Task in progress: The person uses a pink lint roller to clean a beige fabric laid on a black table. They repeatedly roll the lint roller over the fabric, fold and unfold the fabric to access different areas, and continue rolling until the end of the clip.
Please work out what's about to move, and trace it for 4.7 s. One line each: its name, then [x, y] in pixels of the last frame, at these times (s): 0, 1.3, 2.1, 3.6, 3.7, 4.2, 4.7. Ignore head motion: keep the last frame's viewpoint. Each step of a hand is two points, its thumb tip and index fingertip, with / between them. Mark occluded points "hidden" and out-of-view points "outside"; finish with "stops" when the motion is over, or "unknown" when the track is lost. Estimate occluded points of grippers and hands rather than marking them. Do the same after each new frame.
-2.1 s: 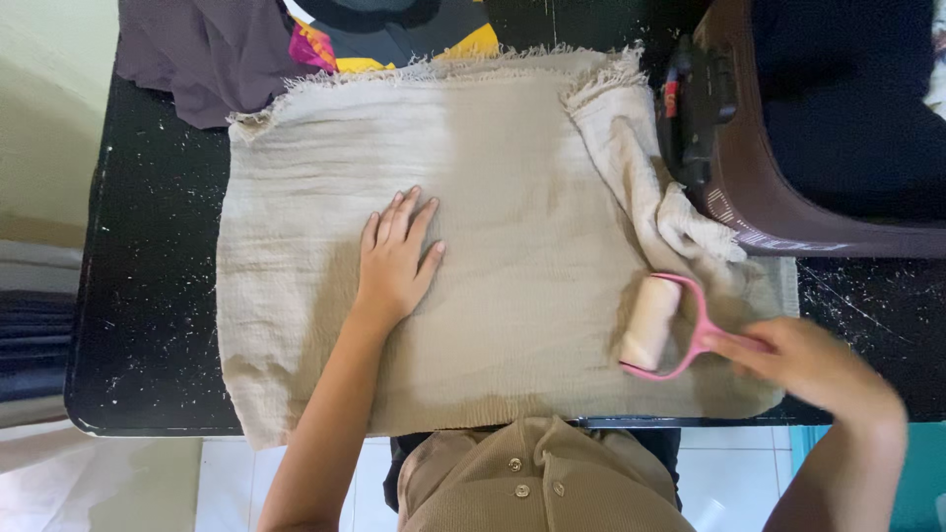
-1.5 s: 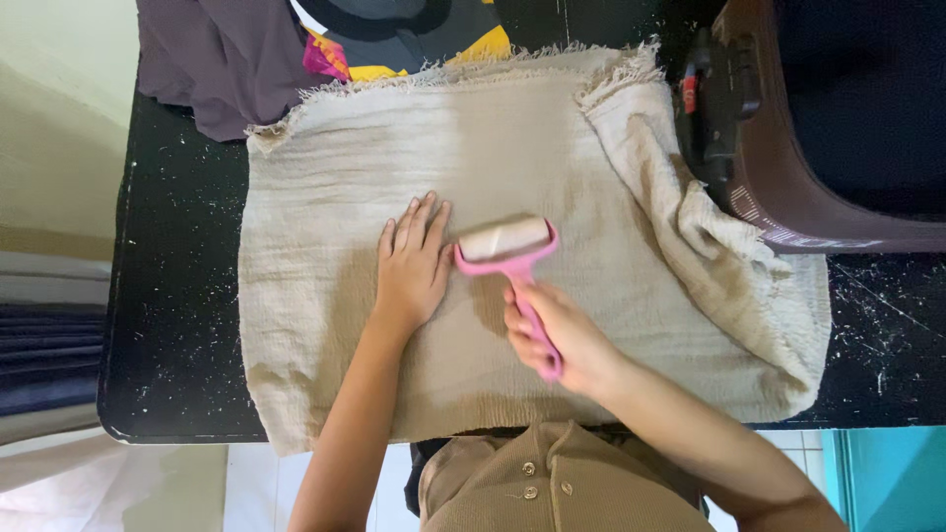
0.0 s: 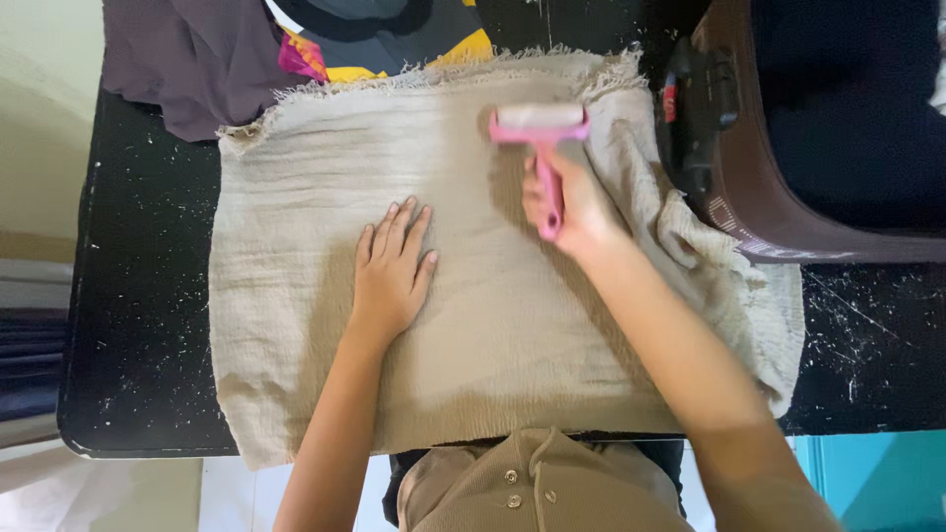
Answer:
pink lint roller: [542, 140] [496, 377] [747, 331] [749, 312] stops
beige fringed fabric: [480, 254] [480, 254] [480, 254] [349, 297] [348, 293] [385, 286] [416, 258]
left hand: [432, 255]/[424, 209] [433, 255]/[425, 207] [451, 259]/[430, 202] [493, 374]/[484, 320] [508, 376]/[495, 319] [459, 364]/[432, 295] [385, 371]/[395, 316]
right hand: [547, 149]/[536, 169] [508, 380]/[546, 367] [774, 343]/[779, 350] [605, 316]/[627, 260] [578, 319]/[608, 261] [724, 271]/[724, 273] [870, 275]/[887, 281]

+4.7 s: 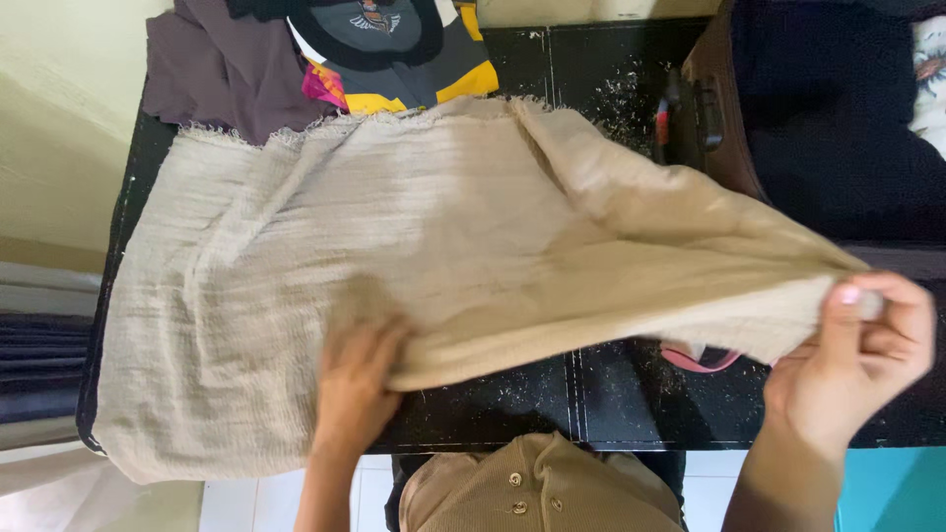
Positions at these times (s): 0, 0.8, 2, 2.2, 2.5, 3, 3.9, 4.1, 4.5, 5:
beige fringed fabric: [421, 266] [436, 333] [397, 290] [392, 287] [389, 264] [375, 246] [378, 226] [425, 240] [420, 340] [391, 276]
left hand: [388, 379]/[400, 326] [85, 427]/[89, 419] [219, 305]/[208, 281] [187, 304]/[182, 282] [73, 295]/[85, 300] [96, 229]/[53, 235] [221, 304]/[222, 289] [145, 298]/[139, 300] [96, 366]/[137, 318] [372, 275]/[353, 235]
right hand: [842, 292]/[857, 297] [945, 349]/[903, 278] [623, 265]/[629, 219] [609, 252]/[592, 243] [669, 213]/[679, 176] [611, 176]/[662, 116] [636, 243]/[621, 218] [727, 184]/[709, 176] [675, 211]/[658, 206] [610, 267]/[625, 257]

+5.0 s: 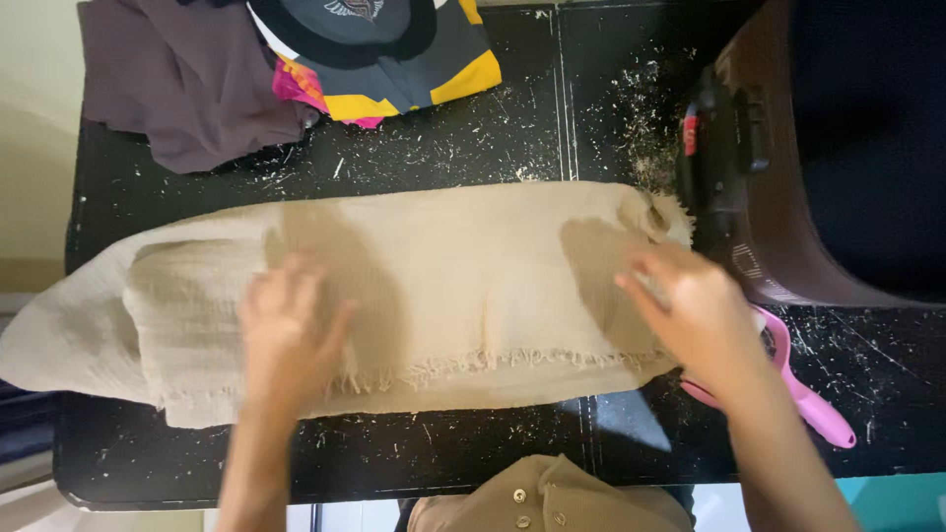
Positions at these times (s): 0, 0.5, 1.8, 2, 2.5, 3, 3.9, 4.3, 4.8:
pink lint roller: [789, 381] [789, 381] [789, 381] [789, 381] [789, 381] [789, 381] [789, 381] [789, 381] [755, 362]
beige fringed fabric: [377, 303] [369, 298] [350, 306] [355, 299] [351, 303] [356, 296] stops
left hand: [354, 303]/[329, 259] [403, 320]/[381, 258] [488, 279]/[491, 232] [492, 277]/[497, 225] [490, 279]/[495, 226] unknown
right hand: [626, 287]/[641, 272] [610, 295]/[640, 256] [612, 243]/[629, 224] [664, 222]/[676, 196] [629, 234]/[636, 198] [679, 207]/[680, 193] [631, 294]/[639, 253] [766, 377]/[784, 357] [755, 366]/[740, 364]

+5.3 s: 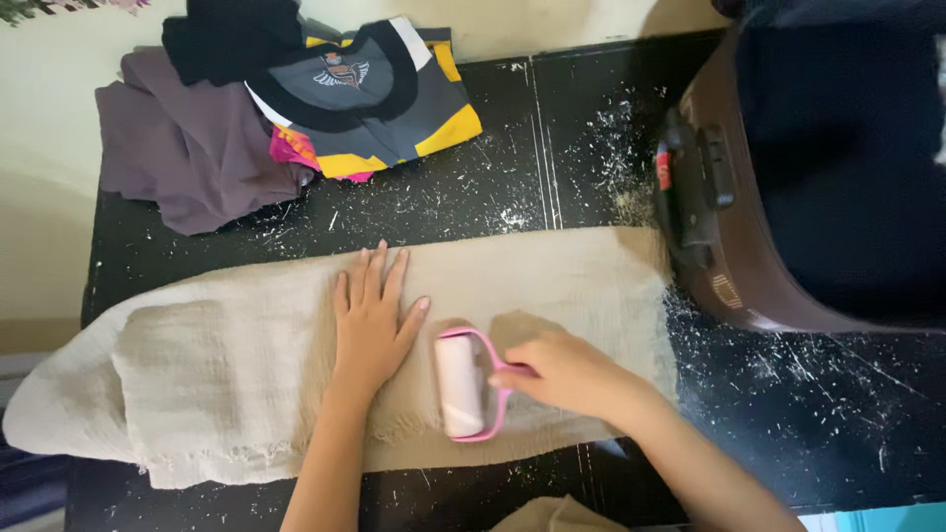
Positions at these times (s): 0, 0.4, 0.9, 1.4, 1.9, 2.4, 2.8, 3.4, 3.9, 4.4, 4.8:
pink lint roller: [488, 380] [701, 383] [537, 312] [520, 267] [572, 369] [526, 260] [608, 389] [581, 292] [625, 366] [591, 274] [620, 292]
left hand: [423, 304]/[400, 252] [423, 304]/[400, 252] [492, 348]/[478, 280] [508, 380]/[461, 273] [505, 376]/[463, 271] [506, 373]/[463, 272] [510, 377]/[467, 272] [508, 373]/[466, 269] [506, 374]/[465, 268] [507, 368]/[467, 266] [461, 320]/[429, 255]
right hand: [493, 383]/[517, 382] [710, 392]/[736, 410] [559, 356]/[560, 300] [537, 302]/[535, 257] [587, 399]/[581, 363] [531, 289]/[533, 266] [627, 412]/[610, 368] [582, 309]/[580, 295] [640, 403]/[625, 389] [588, 295]/[577, 309] [652, 321]/[644, 331]

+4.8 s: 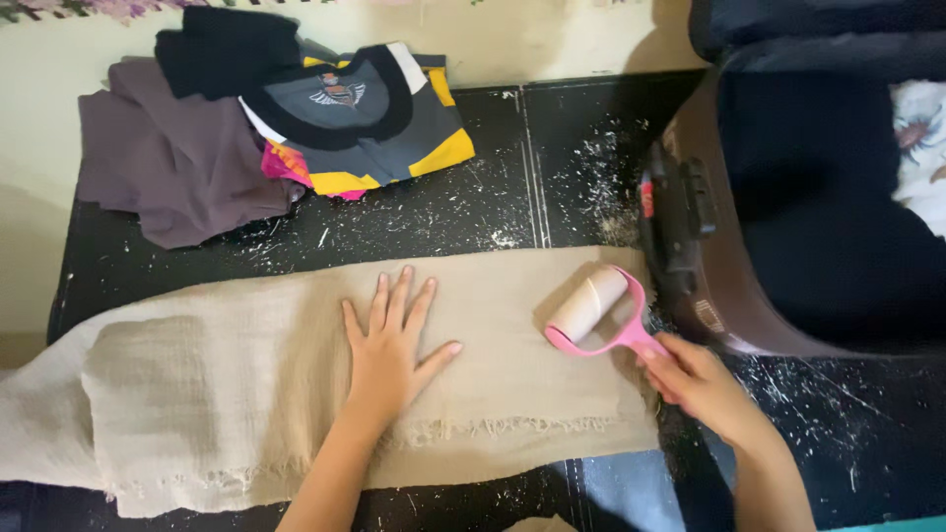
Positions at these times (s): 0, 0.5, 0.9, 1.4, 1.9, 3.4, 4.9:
pink lint roller: [615, 325] [459, 290] [574, 291] [524, 286] [469, 292] [572, 323] [475, 407]
left hand: [457, 348]/[429, 282] [409, 326]/[411, 278] [413, 319]/[413, 276] [395, 317]/[394, 275] [388, 312]/[379, 275] stops
right hand: [643, 354]/[635, 364] [473, 291]/[514, 306] [575, 289]/[616, 294] [538, 286]/[570, 289] [483, 292]/[521, 298] [578, 328]/[620, 343] [491, 418]/[527, 421]

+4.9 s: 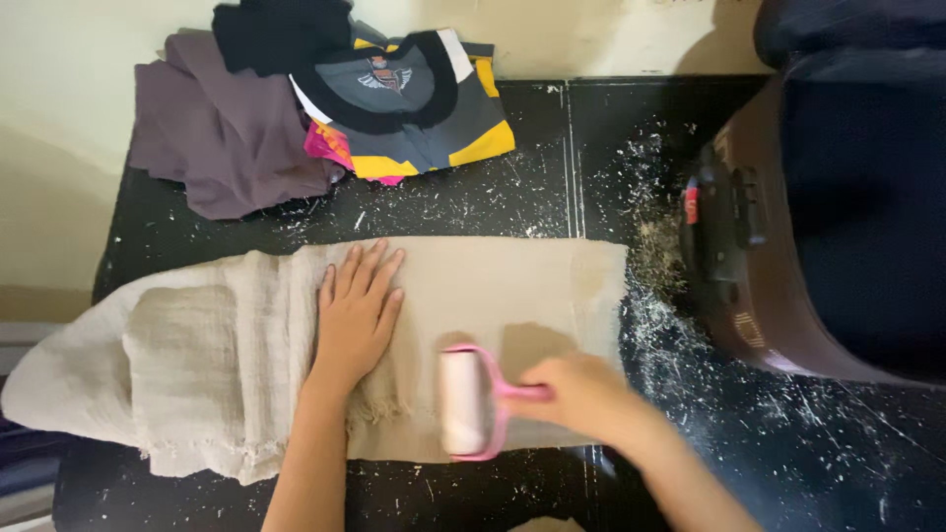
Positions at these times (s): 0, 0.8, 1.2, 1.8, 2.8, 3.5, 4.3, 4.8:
pink lint roller: [488, 398] [456, 358] [617, 368] [492, 334] [558, 321] [445, 264] [492, 276] [537, 355]
right hand: [503, 409]/[538, 415] [470, 364]/[506, 365] [627, 369]/[677, 397] [505, 340]/[549, 348] [572, 329]/[621, 358] [458, 271]/[496, 288] [497, 283]/[490, 309] [547, 371]/[540, 396]

